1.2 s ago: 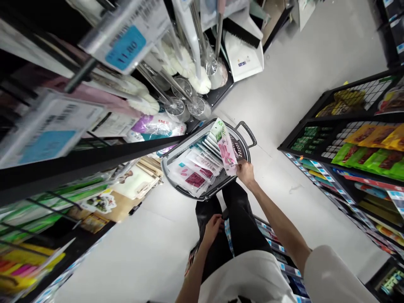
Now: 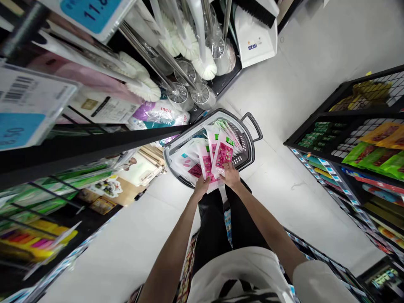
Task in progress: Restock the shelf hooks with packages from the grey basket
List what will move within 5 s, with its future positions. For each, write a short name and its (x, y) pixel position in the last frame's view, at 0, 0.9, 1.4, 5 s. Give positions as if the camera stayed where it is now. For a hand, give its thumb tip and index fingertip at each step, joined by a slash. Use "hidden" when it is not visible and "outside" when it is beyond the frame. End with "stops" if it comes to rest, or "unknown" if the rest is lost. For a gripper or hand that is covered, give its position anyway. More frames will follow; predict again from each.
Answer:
bunch of pink Magic glove packs: (215, 158) (247, 165) (199, 268) hidden
left hand: (212, 176)/(211, 172) (233, 175)/(233, 170) (180, 298)/(183, 250) unknown
right hand: (220, 174)/(222, 165) (266, 196)/(266, 192) outside/(256, 296) unknown

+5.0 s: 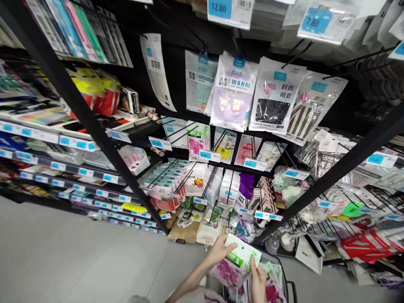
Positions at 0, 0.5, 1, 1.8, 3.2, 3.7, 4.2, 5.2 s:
bunch of pink Magic glove packs: (235, 263) (205, 256) (203, 246) (172, 167) (176, 158) (199, 139) (199, 150) (199, 150)
left hand: (238, 245)/(236, 243) (203, 231)/(203, 230) (197, 217)/(198, 219) (160, 146)/(160, 148) (172, 138)/(169, 137) (199, 148)/(193, 138) (200, 165)/(201, 162) (222, 260)/(223, 257)

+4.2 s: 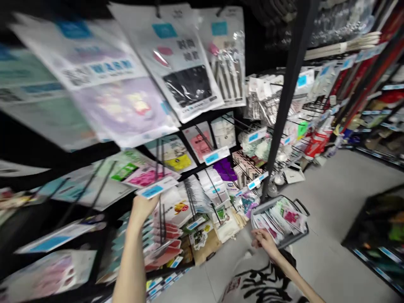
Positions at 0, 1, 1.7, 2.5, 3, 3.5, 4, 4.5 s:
bunch of pink Magic glove packs: (290, 215) (290, 215) (290, 215) (294, 208) (305, 204) (319, 213) (312, 199) (306, 200)
left hand: (164, 196)/(162, 192) (252, 238)/(251, 234) unknown
right hand: (254, 234)/(253, 233) (305, 228)/(305, 226) unknown

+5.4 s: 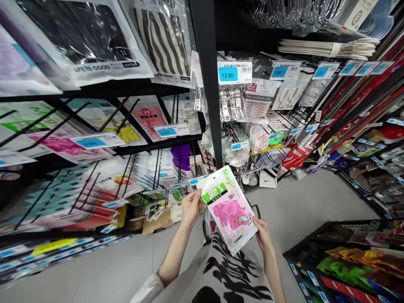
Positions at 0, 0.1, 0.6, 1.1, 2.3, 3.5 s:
left hand: (201, 190)/(203, 195) (201, 190)/(203, 194) (198, 191)/(201, 193) (204, 195)/(205, 196) (209, 194)/(207, 192) (220, 202)/(219, 197)

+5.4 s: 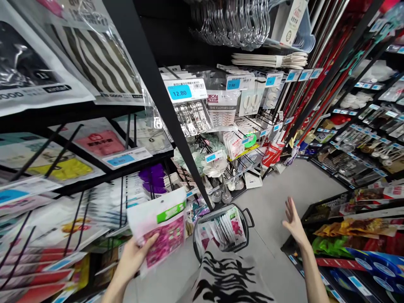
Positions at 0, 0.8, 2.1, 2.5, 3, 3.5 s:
bunch of pink Magic glove packs: (159, 229) (231, 206) (241, 215) (233, 231) (151, 271) outside
left hand: (161, 234)/(155, 234) (228, 207)/(224, 198) (225, 232)/(220, 222) (210, 241)/(202, 230) (149, 256)/(154, 255) (51, 292)/(74, 284)
right hand: (282, 219)/(290, 198) (250, 219)/(249, 198) (258, 221)/(252, 220) (238, 226)/(239, 227) unknown

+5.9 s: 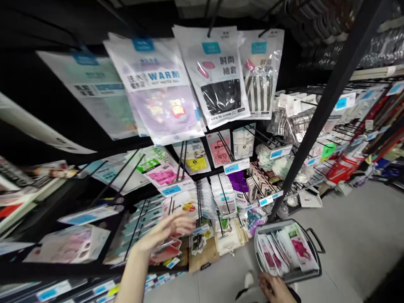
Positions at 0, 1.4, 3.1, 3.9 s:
pink Magic glove pack: hidden hidden (293, 244) (333, 231)
left hand: (176, 224)/(190, 212) (275, 272)/(272, 276) outside (335, 246)/(325, 245)
right hand: (262, 283)/(256, 279) (345, 297)/(341, 291) (306, 268)/(299, 260) (356, 248)/(345, 238)

